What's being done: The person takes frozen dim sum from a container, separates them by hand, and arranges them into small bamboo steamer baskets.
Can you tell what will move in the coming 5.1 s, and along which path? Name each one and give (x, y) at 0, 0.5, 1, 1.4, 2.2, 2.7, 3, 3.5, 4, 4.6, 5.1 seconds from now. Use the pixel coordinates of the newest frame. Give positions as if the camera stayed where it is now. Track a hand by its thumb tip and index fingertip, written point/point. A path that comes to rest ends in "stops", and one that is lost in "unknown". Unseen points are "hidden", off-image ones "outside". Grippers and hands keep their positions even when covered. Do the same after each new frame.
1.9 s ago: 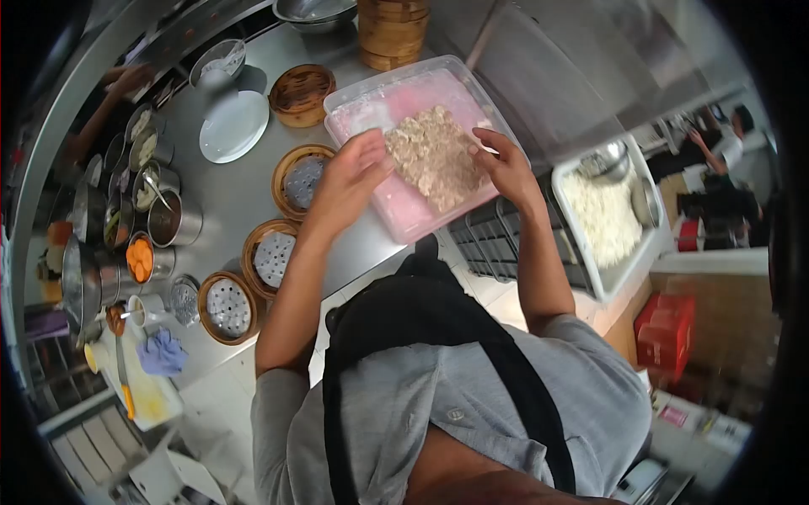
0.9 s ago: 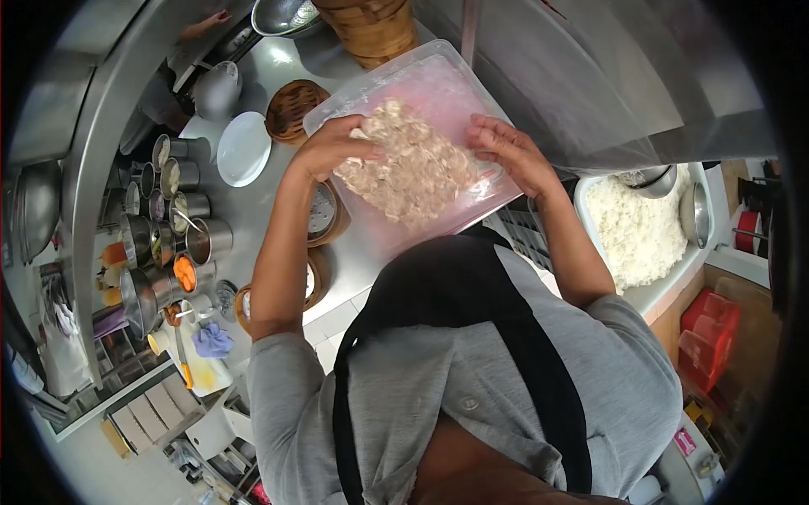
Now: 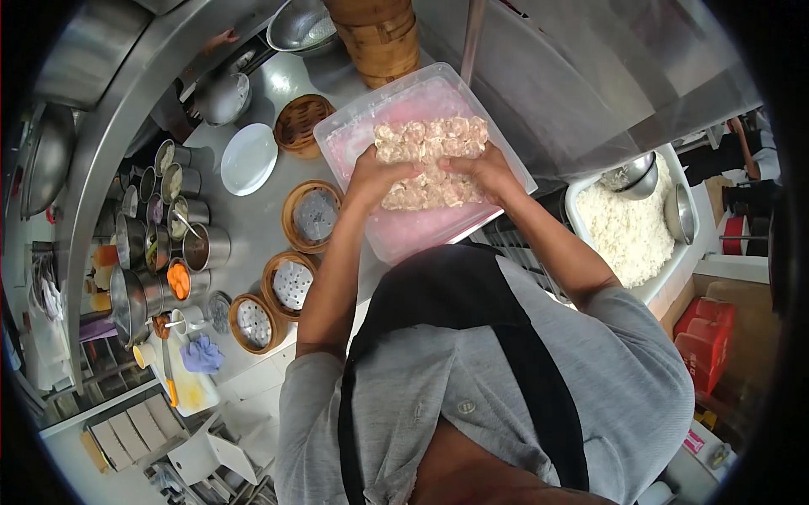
frozen dim sum block: (430, 160) (427, 156) (421, 158) (420, 156) (419, 174) (469, 127) stops
dim sum dumpling: hidden hidden hidden hidden hidden hidden (302, 197) (301, 210) (299, 218) stops
dim sum dumpling: hidden hidden hidden hidden hidden hidden (315, 181) (311, 200) (318, 201) stops
left hand: (419, 166)/(399, 140) (408, 163)/(388, 145) (395, 158)/(386, 141) (400, 167)/(397, 141) (414, 184)/(409, 160) (347, 180)/(332, 157) (306, 213)/(298, 196) (297, 222)/(283, 207) (408, 220)/(376, 166) (386, 188)/(380, 177) (380, 195)/(374, 178)
right hand: (443, 161)/(459, 138) (436, 159)/(456, 141) (447, 149)/(441, 142) (421, 143)/(435, 114) (423, 96)/(419, 117) (348, 160)/(336, 141) (309, 205)/(296, 188) (311, 211)/(293, 195) (416, 149)/(416, 144) (394, 155)/(404, 140) (369, 160)/(377, 153)

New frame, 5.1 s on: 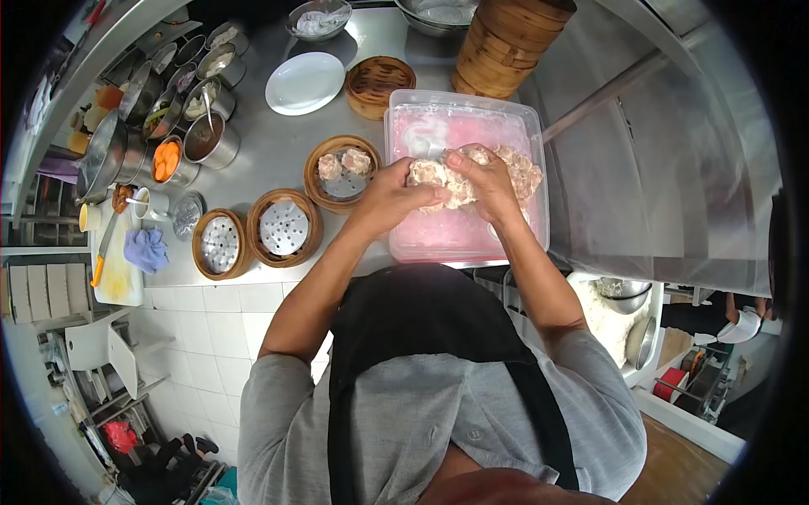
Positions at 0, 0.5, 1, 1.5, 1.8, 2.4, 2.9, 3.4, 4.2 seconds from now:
lined bamboo steamer basket: (283, 227) (283, 227) (283, 227) (283, 227) (283, 227) (283, 227) (283, 227) (283, 227) (270, 214)
dim sum dumpling: hidden hidden hidden hidden hidden (414, 168) (365, 216) (332, 190) (339, 185)
dim sum dumpling: hidden hidden hidden hidden hidden (442, 164) (385, 208) (358, 176) hidden
left hand: (437, 192)/(436, 173) (437, 185)/(437, 168) (449, 186)/(442, 168) (444, 184)/(449, 167) (450, 190)/(448, 168) (416, 183)/(417, 158) (361, 220)/(362, 204) (332, 195)/(318, 179) (240, 198)/(245, 182)
right hand: (450, 155)/(454, 153) (467, 137)/(449, 148) (464, 149)/(471, 158) (480, 140)/(479, 155) (507, 133)/(491, 146) (431, 179)/(425, 151) (375, 220)/(367, 203) (355, 191)/(353, 162) (360, 184)/(346, 161)

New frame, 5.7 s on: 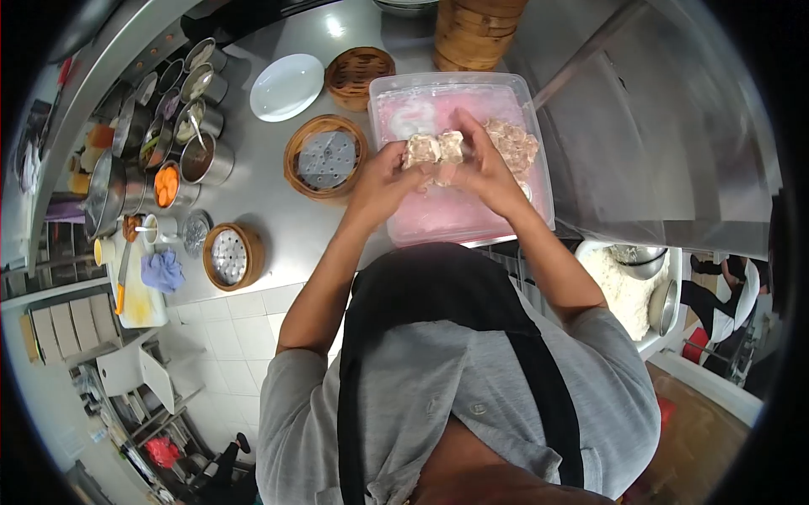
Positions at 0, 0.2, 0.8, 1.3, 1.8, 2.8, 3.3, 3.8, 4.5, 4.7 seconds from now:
dim sum dumpling: hidden hidden hidden hidden (377, 194) (307, 140) stops
dim sum dumpling: hidden hidden hidden hidden (405, 190) (339, 140) stops
dim sum dumpling: hidden hidden hidden hidden hidden (394, 157) (412, 156) (403, 178) (292, 155) hidden
dim sum dumpling: hidden hidden hidden hidden hidden (395, 140) (433, 150) (425, 167) (385, 143) (354, 161)
left hand: (430, 165)/(424, 150) (447, 174)/(439, 157) (436, 175)/(438, 158) (389, 170)/(395, 160) (380, 200)/(382, 185) (318, 153)/(303, 125) (412, 177)/(408, 139) (399, 203)/(395, 170) (286, 170)/(279, 147) (305, 169)/(297, 156)
right hand: (441, 162)/(453, 121) (457, 125)/(445, 142) (459, 124)/(442, 138) (418, 179)/(414, 133) (400, 200)/(388, 181) (407, 144)/(378, 122) (429, 158)/(420, 142) (411, 191)/(403, 166) (393, 146)/(377, 129) (357, 163)/(345, 146)

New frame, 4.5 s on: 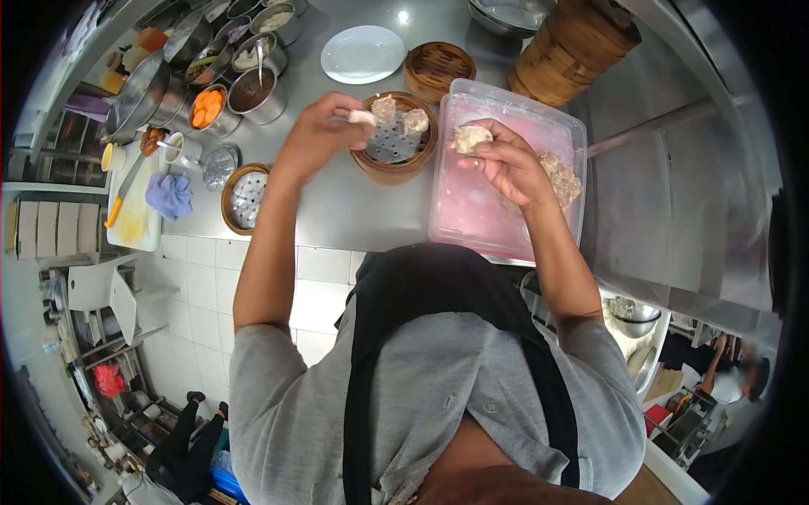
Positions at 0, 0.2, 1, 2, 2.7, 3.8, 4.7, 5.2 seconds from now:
frozen dim sum block: (557, 181) (557, 181) (557, 181) (557, 181) (527, 201) (529, 183) (512, 184) (506, 193)
lined bamboo steamer basket: (248, 198) (248, 198) (254, 199) (395, 121) stops
dim sum dumpling: (471, 139) (433, 145) (398, 150) hidden hidden hidden hidden hidden
left hand: (363, 129)/(361, 105) (376, 136)/(370, 121) (230, 200)/(225, 194) (362, 111)/(352, 96) (555, 181)/(531, 175) (534, 180)/(520, 149) (518, 176)/(513, 170) (520, 197)/(513, 177)
right hand: (480, 145)/(467, 124) (437, 148)/(427, 128) (387, 148)/(395, 137) (592, 206)/(594, 196) (541, 218)/(554, 194) (537, 190)/(552, 184) (556, 157)/(531, 164) (535, 158)/(531, 171)

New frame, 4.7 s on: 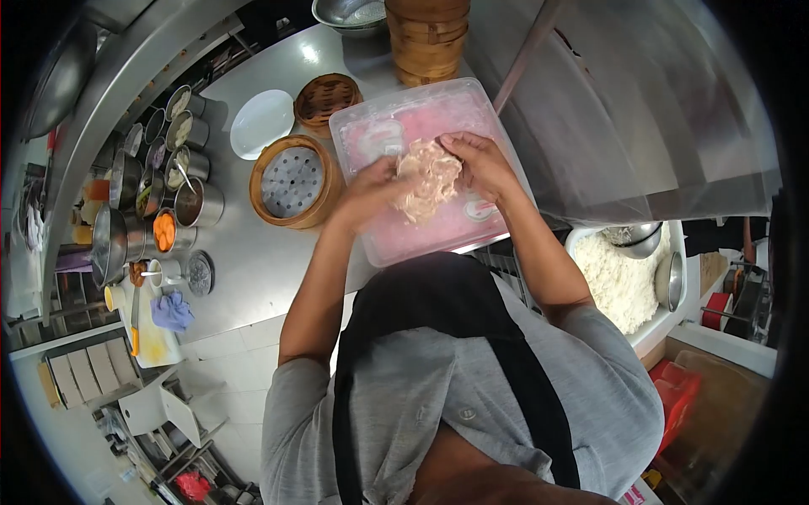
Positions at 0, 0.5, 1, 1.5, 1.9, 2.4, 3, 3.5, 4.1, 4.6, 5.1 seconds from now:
frozen dim sum block: (426, 178) (430, 188) (432, 192) (431, 191) (410, 197) (408, 204) (408, 204) (403, 194) (417, 175) (414, 178) (414, 183)
dim sum dumpling: hidden hidden hidden hidden (473, 175) (412, 167) (259, 176) (271, 180) stops
dim sum dumpling: hidden hidden hidden hidden (475, 150) (440, 160) (298, 157) (290, 160) stops
left hand: (416, 173)/(417, 166) (432, 190)/(422, 173) (430, 196)/(422, 173) (431, 197)/(428, 175) (419, 191)/(401, 160) (425, 184)/(416, 156) (267, 185)/(245, 163) (383, 200)/(370, 173) (422, 188)/(409, 165) (421, 194)/(411, 174) (418, 199)/(412, 179)
right hand: (444, 133)/(433, 150) (430, 144)/(444, 153) (430, 149)/(429, 162) (448, 136)/(428, 159) (491, 120)/(462, 130) (437, 177)/(427, 145) (297, 176)/(281, 147) (400, 231)/(402, 167) (426, 155)/(419, 158) (414, 152)/(412, 167) (413, 157)/(411, 169)

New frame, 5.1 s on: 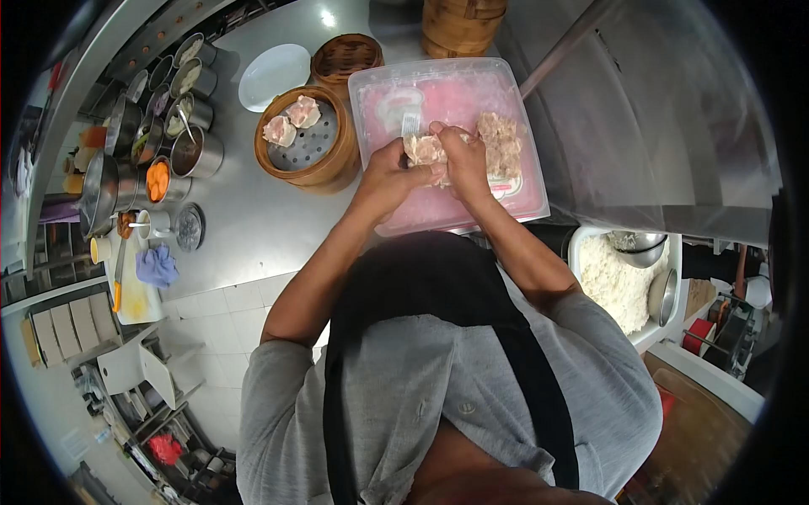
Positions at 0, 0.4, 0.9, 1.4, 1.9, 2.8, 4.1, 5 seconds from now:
frozen dim sum block: (430, 154) (432, 153) (456, 155) hidden hidden hidden hidden (447, 175)
dark slatted bamboo steamer basket: (346, 61) (346, 61) (346, 61) (346, 61) (346, 61) (346, 61) (346, 61) (334, 19)
perforated round steamer liner: (190, 229) (190, 229) (190, 229) (190, 229) (190, 229) (190, 229) (190, 229) (154, 166)
dim sum dumpling: hidden hidden (407, 157) (385, 158) (348, 183) (338, 186) (285, 153) (285, 153)
dim sum dumpling: hidden hidden (401, 130) (416, 148) (380, 172) (371, 173) (321, 138) (321, 138)
left hand: (435, 169)/(431, 148) (435, 164)/(434, 144) (404, 141)/(409, 127) (391, 174)/(384, 147) (348, 194)/(350, 167) (341, 193)/(343, 169) (193, 221)/(185, 224) (138, 199)/(139, 191)
right hand: (436, 125)/(431, 137) (439, 124)/(432, 130) (458, 114)/(441, 137) (410, 164)/(399, 132) (370, 180)/(354, 159) (361, 184)/(346, 161) (345, 94)/(339, 80) (362, 5)/(376, 6)

